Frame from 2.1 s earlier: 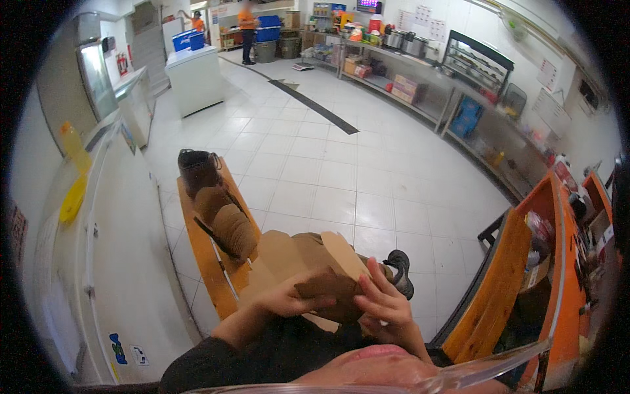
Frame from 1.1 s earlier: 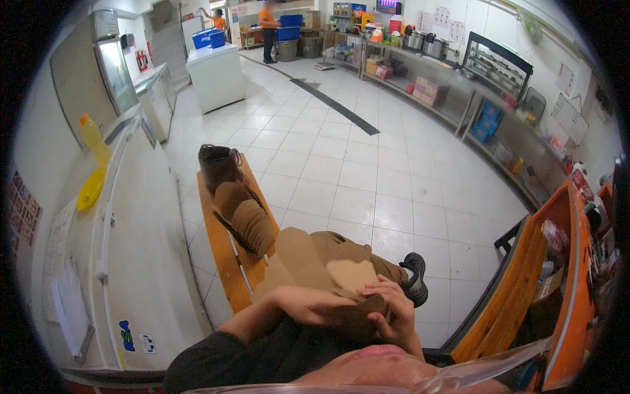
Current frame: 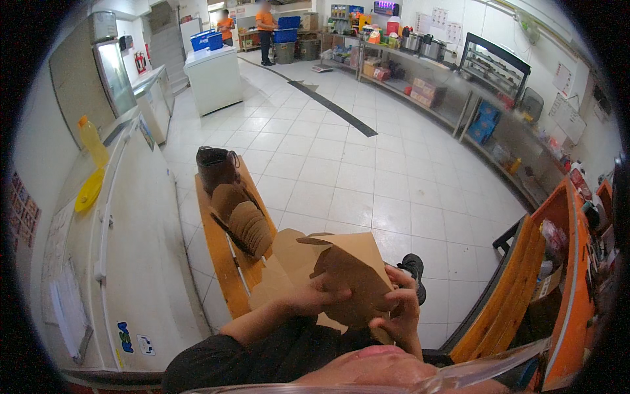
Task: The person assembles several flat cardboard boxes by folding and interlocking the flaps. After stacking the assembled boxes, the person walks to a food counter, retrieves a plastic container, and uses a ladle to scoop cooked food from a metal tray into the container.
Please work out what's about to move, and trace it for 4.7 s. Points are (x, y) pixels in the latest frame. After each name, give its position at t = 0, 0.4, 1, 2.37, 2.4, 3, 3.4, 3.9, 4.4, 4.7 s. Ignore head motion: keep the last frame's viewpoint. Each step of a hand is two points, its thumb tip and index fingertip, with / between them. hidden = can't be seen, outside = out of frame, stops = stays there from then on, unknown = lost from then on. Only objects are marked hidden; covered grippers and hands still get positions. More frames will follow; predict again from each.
brown cardboard takeout box: (352, 276) (352, 275) (353, 302) (291, 200) (284, 198) (240, 215) (240, 213) (250, 223) (241, 222) (233, 218)
left hand: (351, 293)/(351, 281) (349, 310)/(357, 283) (350, 305)/(352, 292) (241, 238)/(198, 219) (239, 238)/(199, 222) (254, 263)/(230, 229) (258, 256)/(227, 217) (253, 270)/(237, 232) (248, 262)/(230, 229) (241, 259)/(209, 228)
right hand: (367, 320)/(383, 293) (357, 303)/(378, 268) (378, 296)/(371, 289) (289, 236)/(316, 182) (288, 233)/(310, 181) (251, 231)/(249, 189) (248, 212)/(227, 172) (254, 234)/(233, 229) (252, 227)/(245, 212) (347, 281)/(369, 266)

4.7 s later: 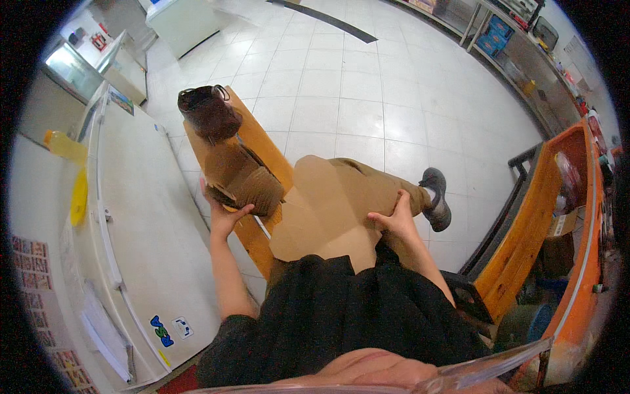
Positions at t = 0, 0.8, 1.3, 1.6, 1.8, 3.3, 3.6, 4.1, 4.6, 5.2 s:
brown cardboard takeout box: (330, 212) (343, 214) (347, 214) (385, 197) (423, 149) (378, 153) (373, 166) (384, 224) (380, 259) (360, 273)
left hand: (252, 206)/(209, 181) (329, 237)/(299, 206) (325, 235)/(309, 211) (371, 248)/(376, 233) (392, 232)/(399, 204) (370, 209)/(368, 191) (359, 208)/(355, 189) (363, 250)/(364, 225) (351, 240)/(375, 226) (388, 242)/(390, 223)
right hand: (373, 211)/(394, 190) (375, 211)/(391, 192) (388, 203)/(392, 203) (424, 186)/(429, 185) (430, 186)/(435, 176) (393, 209)/(411, 208) (396, 219)/(416, 221) (388, 231)/(409, 190) (421, 216)/(419, 203) (415, 225)/(414, 211)

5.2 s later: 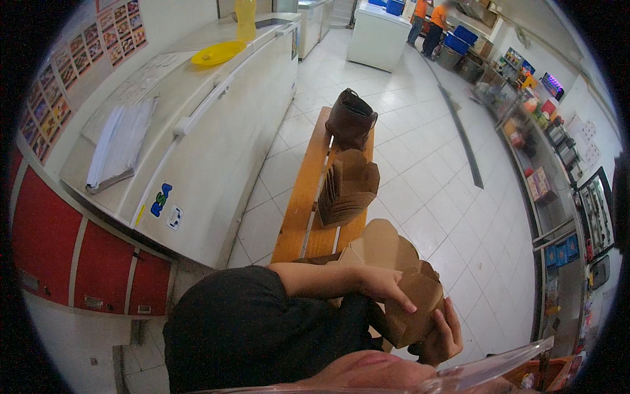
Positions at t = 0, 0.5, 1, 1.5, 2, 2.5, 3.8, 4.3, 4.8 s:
brown cardboard takeout box: (413, 303) (407, 299) (438, 276) (412, 299) (418, 289) (421, 271) (407, 303) (403, 303) (398, 293)
left hand: (412, 312)/(414, 306) (394, 313)/(416, 303) (419, 265)/(448, 274) (379, 300)/(413, 290) (420, 287)/(420, 285) (421, 294)/(420, 280) (397, 302)/(400, 296) (410, 301)/(408, 288) (395, 299)/(408, 288)
right hand: (431, 318)/(440, 308) (419, 331)/(434, 311) (424, 316)/(425, 314) (426, 305)/(444, 289) (428, 318)/(431, 315) (424, 305)/(431, 317) (426, 313)/(424, 309) (426, 311)/(425, 303) (409, 314)/(422, 297)

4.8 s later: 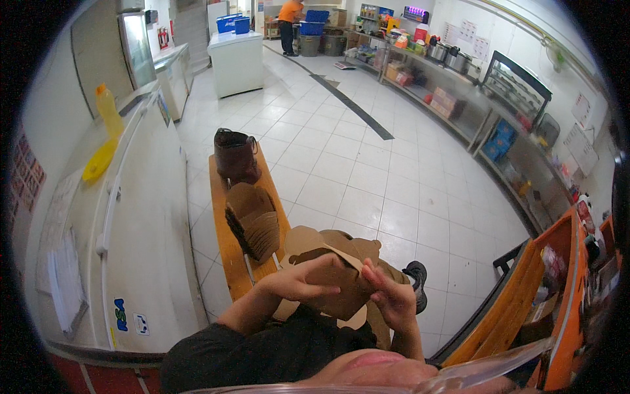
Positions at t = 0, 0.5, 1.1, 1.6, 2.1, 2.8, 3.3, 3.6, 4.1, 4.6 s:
brown cardboard takeout box: (340, 283) (282, 238) (252, 190) (251, 201) (260, 212) (253, 208) stops
brown cardboard takeout box: (307, 251) (307, 251) (307, 251) (307, 251) (307, 251) (307, 251) (326, 272) (341, 268) (365, 237) (353, 254)
left hand: (338, 291)/(345, 273) (297, 254)/(296, 232) (259, 242)/(226, 203) (259, 248)/(232, 203) (260, 251)/(232, 208) (261, 253)/(234, 213) (306, 287)/(308, 265) (317, 291)/(318, 274) (350, 262)/(377, 261) (358, 283)/(369, 256)
right hand: (364, 294)/(363, 274) (294, 273)/(281, 245) (268, 205)/(273, 169) (259, 204)/(246, 189) (256, 233)/(253, 228) (253, 235)/(250, 231) (353, 294)/(370, 288) (370, 290)/(377, 294) (406, 272)/(406, 264) (390, 276)/(388, 258)

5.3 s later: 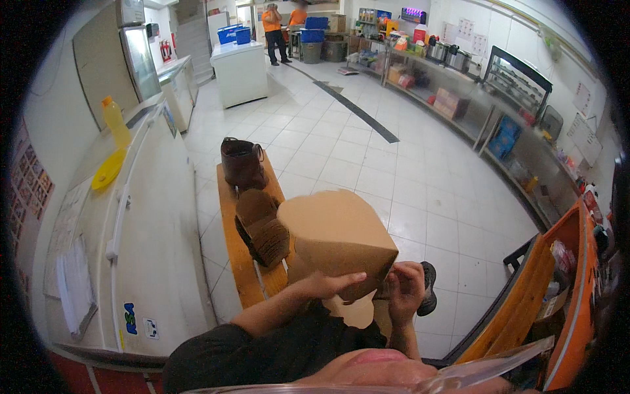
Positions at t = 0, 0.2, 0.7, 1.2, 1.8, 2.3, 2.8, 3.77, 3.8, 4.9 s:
brown cardboard takeout box: (340, 241) (344, 241) (350, 246) (354, 249) (363, 284) (370, 289) (372, 282) (383, 246) (385, 248) (369, 270)
left hand: (365, 277)/(363, 269) (365, 290)/(361, 272) (363, 294)/(359, 272) (360, 300)/(353, 279) (340, 318)/(350, 315) (350, 290)/(360, 289) (369, 288)/(375, 278) (374, 280)/(382, 246) (369, 281)/(379, 246) (357, 232)/(379, 248)
right hand: (389, 274)/(395, 265) (380, 283)/(390, 275) (382, 299)/(391, 283) (381, 302)/(395, 304) (361, 304)/(373, 272) (395, 286)/(394, 273) (402, 283)/(395, 280) (391, 294)/(400, 274) (394, 290)/(406, 266) (389, 288)/(391, 286)

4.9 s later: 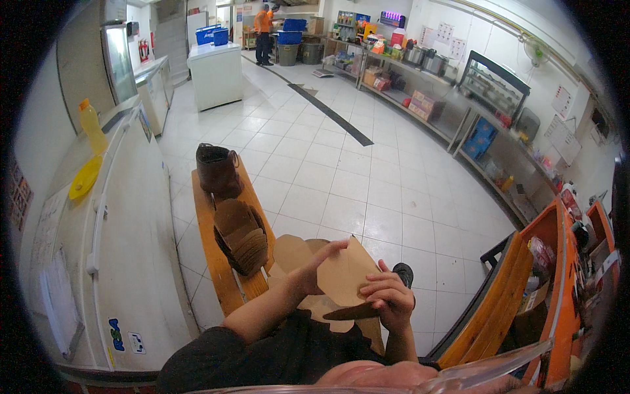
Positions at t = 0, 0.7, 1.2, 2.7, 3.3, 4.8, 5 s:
brown cardboard takeout box: (351, 278) (357, 269) (353, 268) (342, 288) (342, 288) (248, 214) (240, 217)
left hand: (339, 241)/(360, 256) (366, 287)/(362, 269) (366, 294)/(359, 270) (346, 284)/(347, 273) (346, 289)/(348, 270) (249, 261)/(217, 221) (250, 260)/(214, 219)
right hand: (373, 296)/(374, 293) (386, 294)/(396, 301) (382, 294)/(393, 303) (372, 284)/(364, 274) (365, 288)/(361, 282) (268, 232)/(252, 192) (269, 231)/(239, 192)

